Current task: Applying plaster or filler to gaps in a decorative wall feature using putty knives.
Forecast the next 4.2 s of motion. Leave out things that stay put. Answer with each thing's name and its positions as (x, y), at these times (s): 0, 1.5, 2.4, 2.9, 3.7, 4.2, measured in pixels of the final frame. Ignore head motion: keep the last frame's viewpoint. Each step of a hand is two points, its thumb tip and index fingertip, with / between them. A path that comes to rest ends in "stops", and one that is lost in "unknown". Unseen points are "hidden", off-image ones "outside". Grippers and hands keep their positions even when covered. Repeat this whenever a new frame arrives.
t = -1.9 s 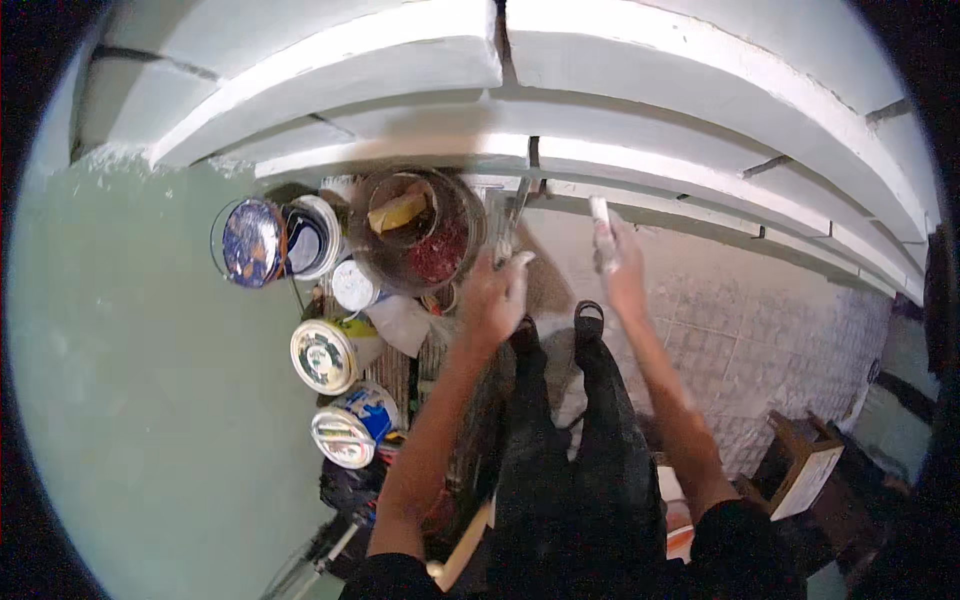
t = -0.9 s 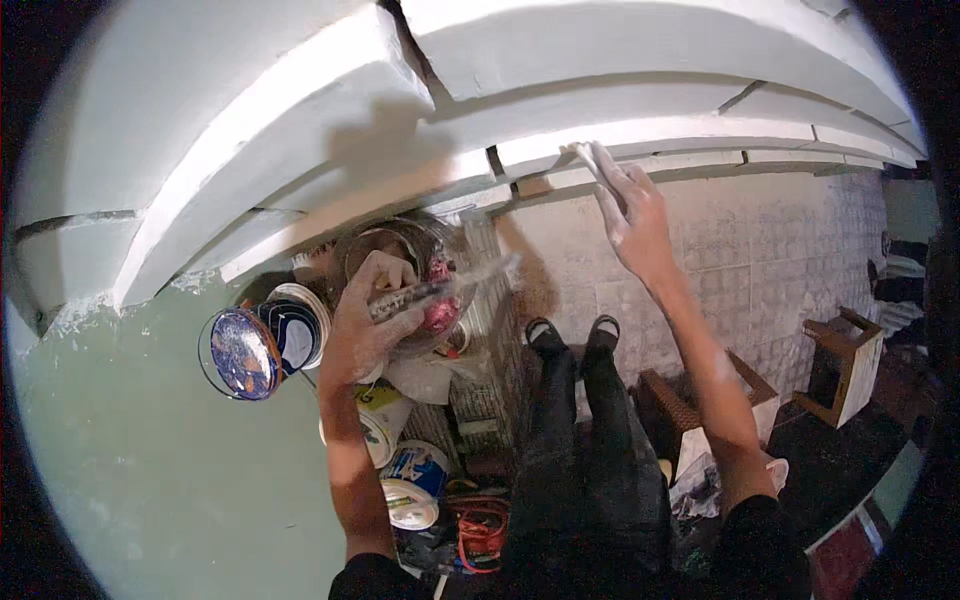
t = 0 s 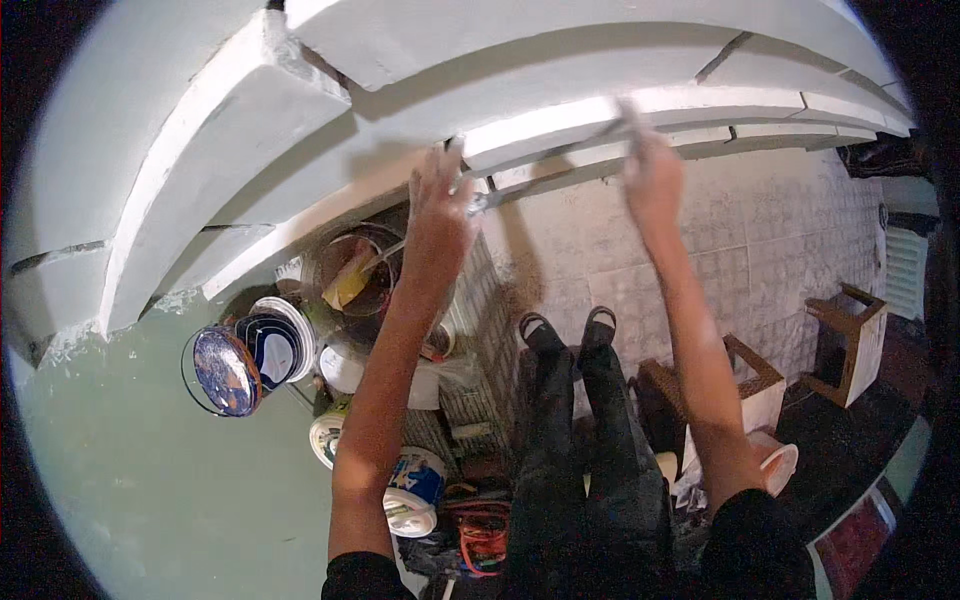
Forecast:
metal putty knife with dark handle: (399, 247) (531, 194) stops
folded white sandpaper: (629, 117) (662, 116) (634, 77) (556, 121) (534, 105) (572, 107)
left hand: (474, 213)/(470, 179) (530, 202)/(518, 181) (527, 200)/(519, 185) (535, 202)/(524, 186) stops
right hand: (557, 170)/(540, 126) (650, 150)/(645, 112) (635, 127)/(615, 100) (606, 130)/(574, 116) (585, 138)/(562, 122) (627, 117)/(611, 101)

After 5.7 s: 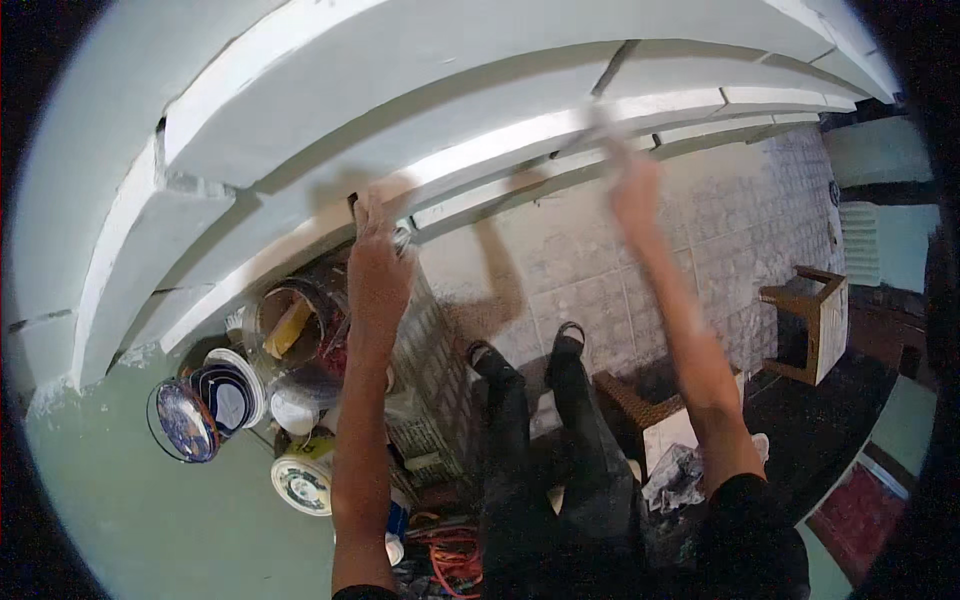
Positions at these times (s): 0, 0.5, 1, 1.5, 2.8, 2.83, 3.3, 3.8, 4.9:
metal putty knife with dark handle: (402, 237) (391, 245) (393, 245) (378, 248) (377, 249) (376, 248) (359, 256) (341, 265) (341, 283)
folded white sandpaper: (603, 123) (635, 121) (578, 139) (703, 143) (698, 104) (691, 114) (730, 106) (496, 163) (437, 172)
left hand: (405, 244)/(391, 201) (395, 252)/(380, 232) (397, 256)/(383, 238) (385, 254)/(372, 237) (383, 256)/(373, 238) (383, 257)/(371, 239) (390, 263)/(379, 238) (362, 274)/(344, 263) (341, 280)/(322, 263)
right hand: (615, 173)/(606, 142) (629, 146)/(623, 112) (609, 178)/(587, 145) (677, 176)/(666, 153) (701, 128)/(695, 99) (706, 126)/(700, 97) (728, 108)/(733, 94) (508, 190)/(494, 162) (444, 193)/(439, 168)

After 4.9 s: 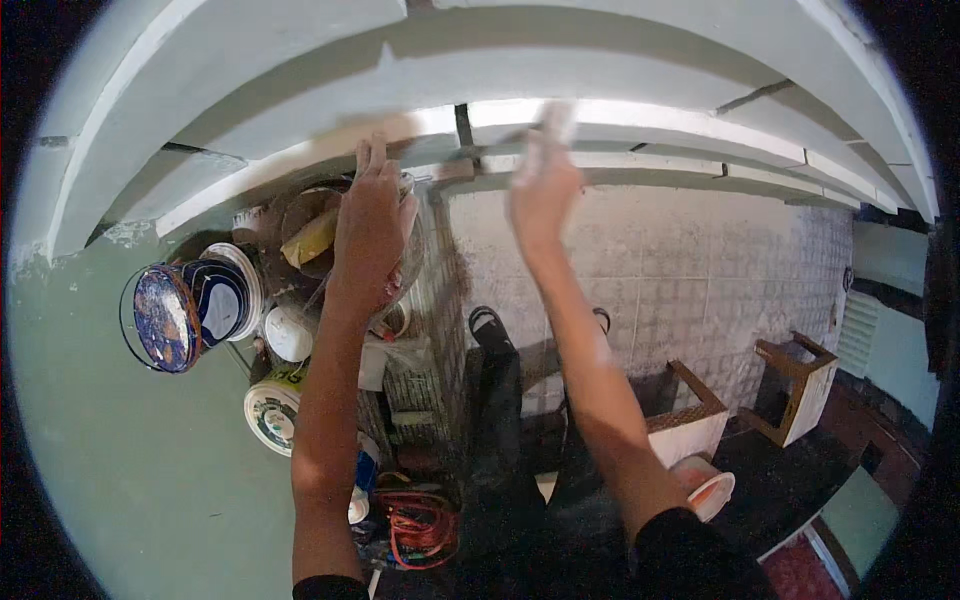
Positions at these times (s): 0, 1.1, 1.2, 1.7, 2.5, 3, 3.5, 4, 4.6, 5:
metal putty knife with dark handle: (405, 202) hidden hidden (644, 311) (784, 191) (761, 222) (762, 219) (758, 219) (752, 220) (752, 227)
folded white sandpaper: (557, 123) (709, 348) (701, 364) (741, 399) (811, 282) (778, 162) (816, 171) (790, 162) stops
left hand: (406, 199)/(391, 174) (432, 230)/(411, 225) (469, 280)/(451, 276) (641, 324)/(644, 305) (775, 187)/(795, 155) (756, 196)/(779, 154) (764, 198)/(786, 158) (760, 198)/(785, 158) stops
right hand: (559, 145)/(558, 120) (699, 364)/(712, 333) (691, 383)/(698, 357) (738, 405)/(731, 389) (811, 272)/(805, 264) (783, 183)/(794, 161) (801, 180)/(804, 159) (782, 182)/(792, 155) (784, 180)/(794, 150) (785, 181)/(785, 156)

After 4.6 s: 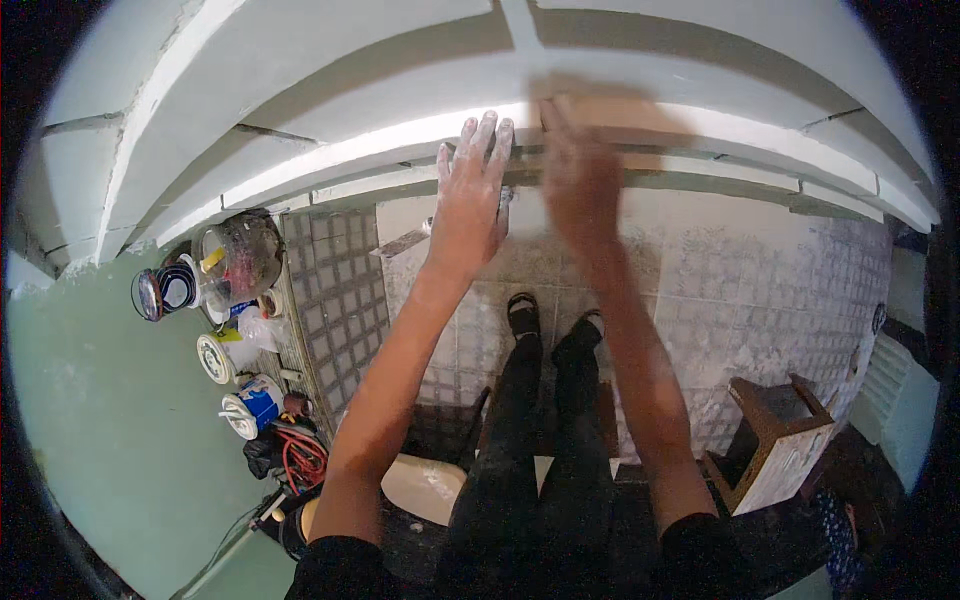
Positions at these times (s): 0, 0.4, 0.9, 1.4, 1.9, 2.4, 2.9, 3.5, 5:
metal putty knife with dark handle: (420, 232) (422, 242) (345, 263) (340, 266) (344, 271) (349, 268) (341, 275) (350, 268) (230, 332)
folded white sandpaper: (558, 112) (586, 117) (435, 134) (559, 117) (635, 131) (595, 118) (585, 119) (449, 184) (205, 529)
left hand: (491, 194)/(510, 126) (496, 200)/(505, 132) (402, 201)/(392, 136) (401, 214)/(390, 141) (404, 213)/(392, 140) (414, 214)/(401, 139) (409, 209)/(388, 143) (414, 209)/(395, 148) (296, 598)/(182, 556)
right hand: (557, 157)/(566, 101) (558, 158)/(561, 117) (443, 167)/(437, 134) (549, 156)/(553, 123) (625, 155)/(626, 125) (583, 148)/(591, 119) (574, 157)/(581, 107) (461, 221)/(449, 174) (221, 347)/(260, 352)

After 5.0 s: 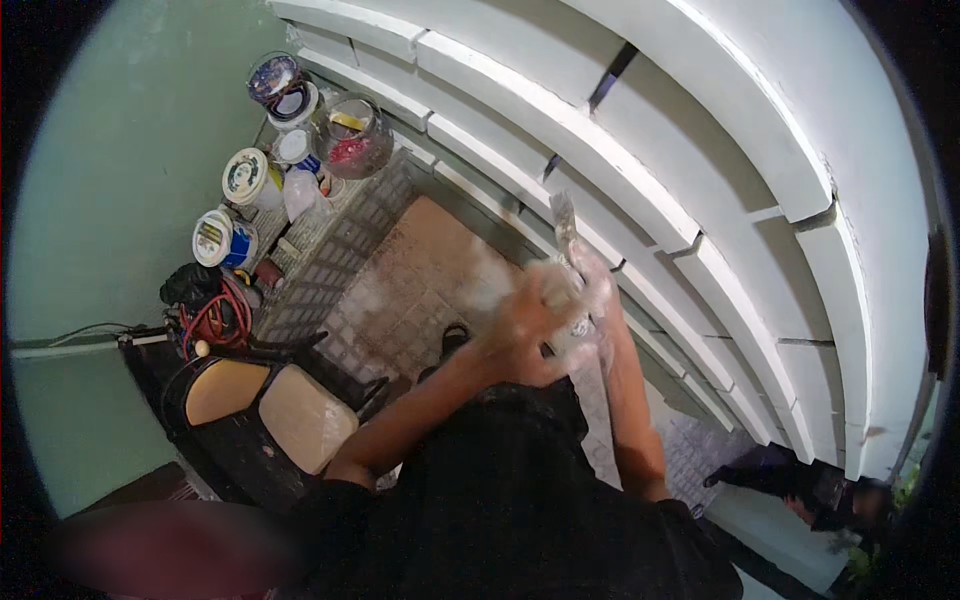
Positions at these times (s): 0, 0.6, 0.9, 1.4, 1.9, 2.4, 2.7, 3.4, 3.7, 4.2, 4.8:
metal putty knife with dark handle: (567, 243) (676, 210) (682, 209) (679, 208) (670, 203) (667, 200) (667, 197) (660, 195) (655, 187) (654, 185) (647, 176)
folded white sandpaper: (561, 292) (677, 229) (673, 223) (673, 222) (663, 212) (662, 209) (660, 204) (655, 201) (652, 194) (650, 193) (639, 182)
left hand: (575, 342)/(589, 293) (661, 233)/(669, 209) (665, 235)/(665, 191) (667, 230)/(657, 187) (657, 221)/(655, 196) (656, 215)/(643, 172) (650, 215)/(639, 170) (646, 208)/(635, 164) (646, 203)/(634, 157) (640, 200)/(625, 153) (631, 194)/(623, 162)
right hand: (570, 246)/(553, 255) (676, 231)/(668, 202) (689, 236)/(688, 208) (685, 236)/(681, 220) (676, 233)/(676, 217) (674, 231)/(675, 217) (674, 226)/(672, 215) (664, 221)/(667, 209) (661, 220)/(663, 209) (659, 214)/(663, 199) (653, 205)/(655, 194)

